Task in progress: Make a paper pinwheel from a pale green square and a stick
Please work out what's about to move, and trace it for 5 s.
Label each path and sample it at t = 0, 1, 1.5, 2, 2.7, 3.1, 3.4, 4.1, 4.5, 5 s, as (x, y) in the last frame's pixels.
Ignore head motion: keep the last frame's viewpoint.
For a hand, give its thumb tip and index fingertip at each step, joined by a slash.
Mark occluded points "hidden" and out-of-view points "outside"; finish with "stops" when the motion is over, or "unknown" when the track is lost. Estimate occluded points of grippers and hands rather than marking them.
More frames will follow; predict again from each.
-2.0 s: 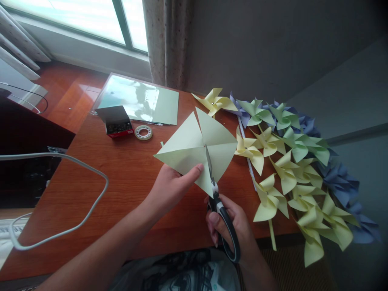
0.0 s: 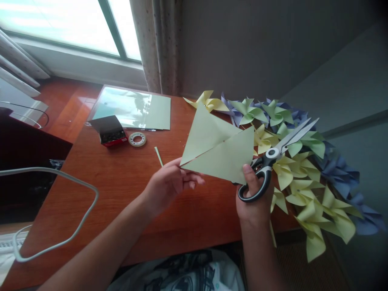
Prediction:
pale green paper square: (221, 143) (175, 128) (184, 133) (184, 134) (186, 134) (186, 135) (185, 134) (183, 135) (183, 135) (181, 138)
black and white scissors: (270, 158) (216, 203) (212, 199) stops
left hand: (192, 170)/(200, 169) (185, 158)/(181, 161) (192, 162)/(190, 164) (193, 162)/(190, 166) (193, 163)/(191, 166) (193, 163)/(191, 167) (193, 163)/(191, 168) (193, 163)/(190, 168) (193, 163)/(191, 167) (190, 162)/(189, 166)
right hand: (243, 164)/(250, 160) (215, 223)/(210, 205) (210, 216)/(203, 201) (208, 215)/(204, 201) (209, 215)/(203, 201) (208, 215)/(203, 201) (207, 213)/(203, 202) (204, 214)/(203, 202) (203, 217)/(204, 202) (200, 217)/(202, 203)

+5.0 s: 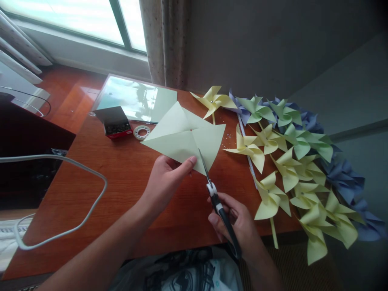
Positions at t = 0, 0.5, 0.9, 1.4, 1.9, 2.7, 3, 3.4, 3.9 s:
pale green paper square: (189, 133) (191, 136) (192, 135) (191, 137) (194, 143) (203, 147) stops
left hand: (198, 158)/(196, 163) (201, 161)/(198, 168) (202, 161)/(200, 169) (201, 161)/(199, 167) (196, 157)/(197, 153) (206, 165)/(203, 162) stops
right hand: (205, 216)/(206, 201) (208, 212)/(206, 202) (207, 211)/(206, 201) (202, 214)/(205, 200) (212, 218)/(206, 203) (215, 209)/(209, 200) (214, 207)/(207, 201) (212, 208)/(207, 199) (209, 209)/(207, 198)

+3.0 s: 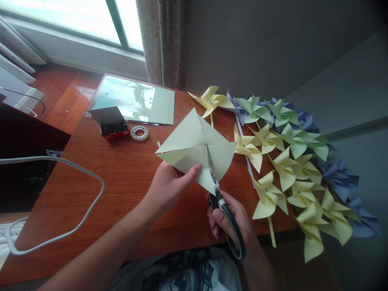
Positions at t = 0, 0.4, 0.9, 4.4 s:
pale green paper square: (200, 147) (198, 148) (199, 147) (194, 205)
left hand: (204, 164)/(202, 164) (203, 165)/(200, 166) (203, 164)/(201, 164) (208, 244)/(196, 205)

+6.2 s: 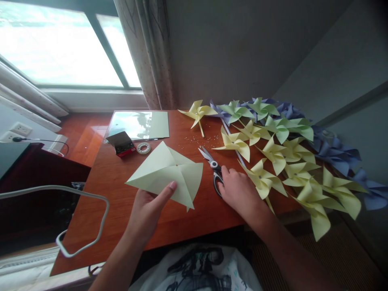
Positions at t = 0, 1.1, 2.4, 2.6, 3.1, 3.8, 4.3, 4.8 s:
pale green paper square: (172, 170) (192, 179) (192, 192) stops
black and white scissors: (215, 167) (203, 153) stops
left hand: (175, 183)/(173, 167) (187, 197)/(189, 186) (197, 168)/(194, 169) (195, 169)/(194, 171) (197, 170)/(198, 173) (199, 168)/(199, 172) stops
right hand: (221, 182)/(223, 175) (206, 165)/(203, 165) (203, 181)/(202, 182) (204, 169)/(203, 166) (202, 165)/(199, 168) (202, 168)/(197, 172) (202, 167)/(199, 166) (200, 168)/(200, 169)

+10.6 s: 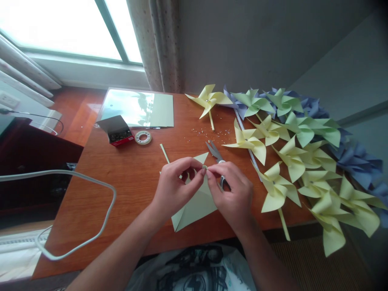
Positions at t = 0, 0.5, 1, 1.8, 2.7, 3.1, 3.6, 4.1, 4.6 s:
left hand: (205, 172)/(203, 177) (203, 170)/(204, 175) (202, 169)/(202, 175) (203, 172)/(205, 175) (202, 170)/(203, 174) (205, 173)/(207, 179) (208, 176)/(211, 181) stops

